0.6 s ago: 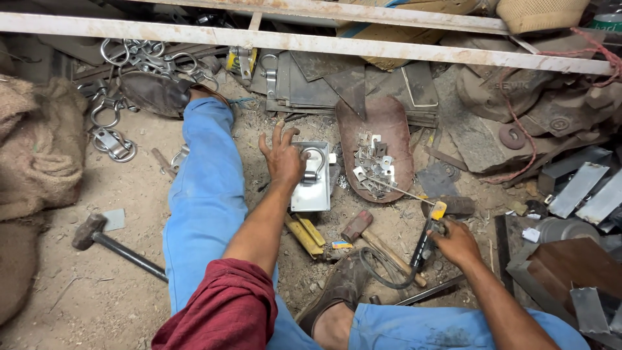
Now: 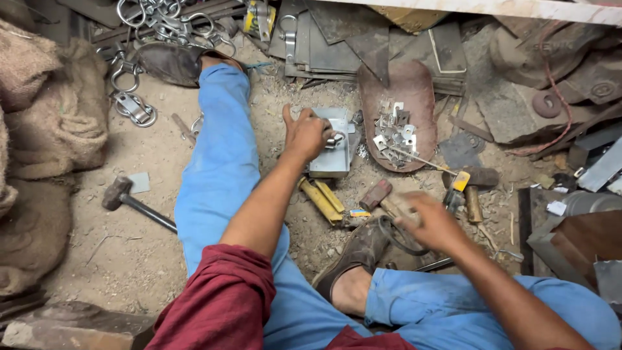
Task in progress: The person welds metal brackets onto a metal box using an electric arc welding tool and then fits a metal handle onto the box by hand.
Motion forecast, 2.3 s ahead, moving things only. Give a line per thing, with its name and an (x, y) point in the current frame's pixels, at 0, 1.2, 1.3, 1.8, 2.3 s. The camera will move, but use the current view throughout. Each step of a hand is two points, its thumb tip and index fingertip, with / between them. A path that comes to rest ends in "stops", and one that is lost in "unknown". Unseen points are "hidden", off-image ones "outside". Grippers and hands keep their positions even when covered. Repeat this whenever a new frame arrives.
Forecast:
left hand: (333, 134)/(328, 132) (216, 218)/(212, 214) (233, 231)/(226, 232) (237, 258)/(235, 258) (121, 241)/(120, 238)
right hand: (395, 220)/(397, 198) (325, 235)/(326, 219) (326, 236)/(327, 220) (321, 244)/(319, 228) (328, 237)/(330, 222)

